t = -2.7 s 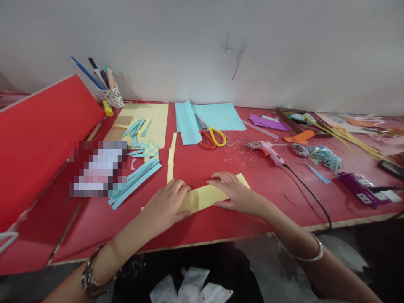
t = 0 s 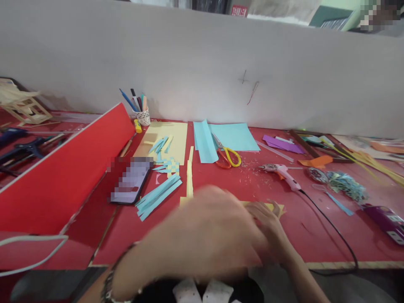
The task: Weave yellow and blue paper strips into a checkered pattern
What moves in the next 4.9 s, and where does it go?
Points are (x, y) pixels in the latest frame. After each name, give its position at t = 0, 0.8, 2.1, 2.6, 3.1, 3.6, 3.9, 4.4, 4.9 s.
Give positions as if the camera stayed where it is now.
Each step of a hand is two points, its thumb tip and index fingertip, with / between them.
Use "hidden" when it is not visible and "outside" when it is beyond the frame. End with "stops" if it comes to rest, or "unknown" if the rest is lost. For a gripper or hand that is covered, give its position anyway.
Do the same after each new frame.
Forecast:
long creased yellow paper sheet: (252, 206) (213, 204) (210, 199) stops
left hand: (205, 209)/(214, 201) (209, 222)/(218, 209) (190, 203)/(187, 210) (184, 202)/(178, 211) (185, 201)/(183, 206) (224, 231)/(226, 211) (205, 235)/(208, 211) (182, 240)/(183, 209) (184, 245)/(185, 216)
right hand: (248, 210)/(241, 215) (230, 217)/(220, 216) (222, 201)/(228, 208) (234, 200)/(239, 208) (243, 198)/(247, 208) (243, 198)/(248, 208) (244, 198)/(248, 208) (247, 198)/(247, 206) (186, 249)/(188, 214)

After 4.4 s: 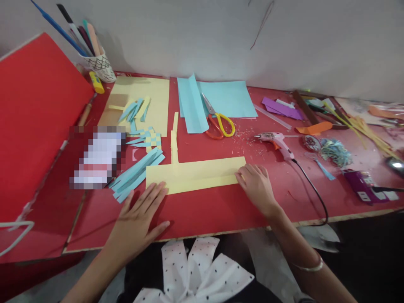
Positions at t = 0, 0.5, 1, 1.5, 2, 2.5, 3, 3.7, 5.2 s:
long creased yellow paper sheet: (197, 175) (199, 174) (198, 175) (204, 175) (201, 177) (201, 177) (200, 178) (199, 180) (206, 182)
left hand: (168, 218)/(168, 187) (170, 222)/(171, 194) (167, 219)/(170, 193) (185, 195)/(188, 189) (174, 193)/(170, 198) (171, 191)/(167, 199) (157, 197)/(167, 192) (190, 231)/(184, 198) (171, 195)/(176, 191)
right hand: (239, 171)/(238, 178) (172, 226)/(174, 192) (242, 194)/(242, 173) (213, 189)/(208, 177) (192, 188)/(198, 190) (192, 186)/(197, 188) (193, 187)/(198, 189) (212, 184)/(217, 184) (233, 185)/(226, 171)

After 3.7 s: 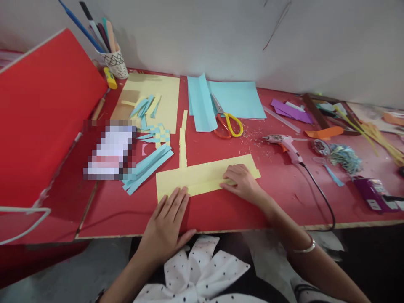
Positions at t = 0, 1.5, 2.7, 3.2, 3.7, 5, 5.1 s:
long creased yellow paper sheet: (206, 178) (213, 180) (209, 174) (210, 180) (223, 188) (211, 198) (209, 200)
left hand: (196, 227)/(191, 195) (178, 191)/(183, 188) (176, 154)/(167, 165) (197, 164)/(195, 168) (171, 164)/(166, 180) (189, 188)/(177, 196) (195, 187)/(183, 200)
right hand: (219, 182)/(223, 183) (241, 184)/(235, 170) (290, 149)/(284, 159) (215, 166)/(222, 175) (236, 170)/(241, 182) (295, 172)/(290, 183) (303, 167)/(294, 177)

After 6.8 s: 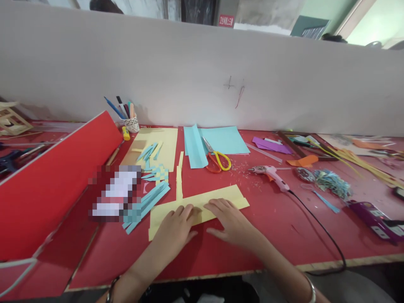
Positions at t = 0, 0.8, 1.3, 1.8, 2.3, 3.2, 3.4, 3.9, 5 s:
long creased yellow paper sheet: (200, 207) (208, 192) (214, 190) (225, 193) (220, 186) (224, 186) (219, 187) (211, 198) (210, 209)
bunch of blue paper strips: (146, 205) (146, 205) (147, 198) (142, 199) (150, 195) (148, 199) stops
left hand: (189, 227)/(198, 213) (192, 209)/(195, 209) (181, 204)/(184, 198) (172, 209)/(173, 191) (163, 172)/(161, 165) (163, 175)/(165, 168) (196, 192)/(198, 186) (188, 213)/(189, 220) (184, 224)/(178, 237)
right hand: (207, 227)/(202, 209) (210, 209)/(209, 213) (229, 200)/(225, 208) (238, 204)/(231, 208) (216, 197)/(213, 202) (218, 198)/(216, 202) (217, 199)/(216, 204) (210, 213)/(211, 220) (215, 223)/(222, 230)

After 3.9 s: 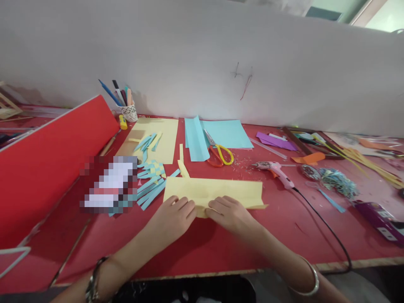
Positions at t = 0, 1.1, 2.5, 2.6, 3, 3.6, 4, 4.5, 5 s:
long creased yellow paper sheet: (213, 193) (211, 204) stops
left hand: (187, 207)/(189, 215) (183, 219)/(176, 232) (177, 219)/(171, 228) (176, 220)/(170, 228) (166, 219)/(157, 229) (164, 222)/(173, 215) (204, 255)/(199, 230) (210, 255)/(204, 225) (205, 256)/(204, 224)
right hand: (211, 209)/(212, 215) (217, 219)/(223, 226) (197, 217)/(205, 225) (197, 217)/(205, 225) (197, 216)/(205, 225) (198, 218)/(203, 224) (199, 219)/(205, 224) (225, 215)/(231, 224) (239, 216)/(243, 223)

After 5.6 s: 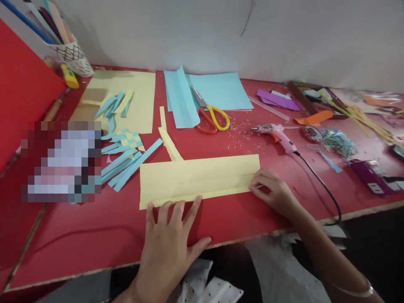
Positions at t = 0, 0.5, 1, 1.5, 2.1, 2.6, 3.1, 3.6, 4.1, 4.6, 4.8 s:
long creased yellow paper sheet: (202, 179) (202, 179) (202, 180) (202, 179) (203, 178) (203, 178) (205, 177) (187, 178) (193, 173) (181, 194) (175, 201)
left hand: (198, 230)/(197, 197) (210, 227)/(205, 197) (213, 225)/(207, 194) (188, 235)/(182, 200) (190, 240)/(181, 203) (181, 236)/(182, 202) (112, 174)/(103, 142) (170, 205)/(184, 190) (186, 179)/(184, 187) (183, 171)/(169, 183) (168, 173)/(155, 187)
right hand: (250, 184)/(254, 192) (255, 184)/(263, 193) (260, 183)/(266, 191) (262, 182)/(264, 191) (185, 239)/(181, 202) (245, 212)/(239, 188) (253, 210)/(249, 186) (233, 200)/(224, 188) (213, 178)/(211, 184) (238, 166)/(234, 179) (269, 155)/(264, 169)

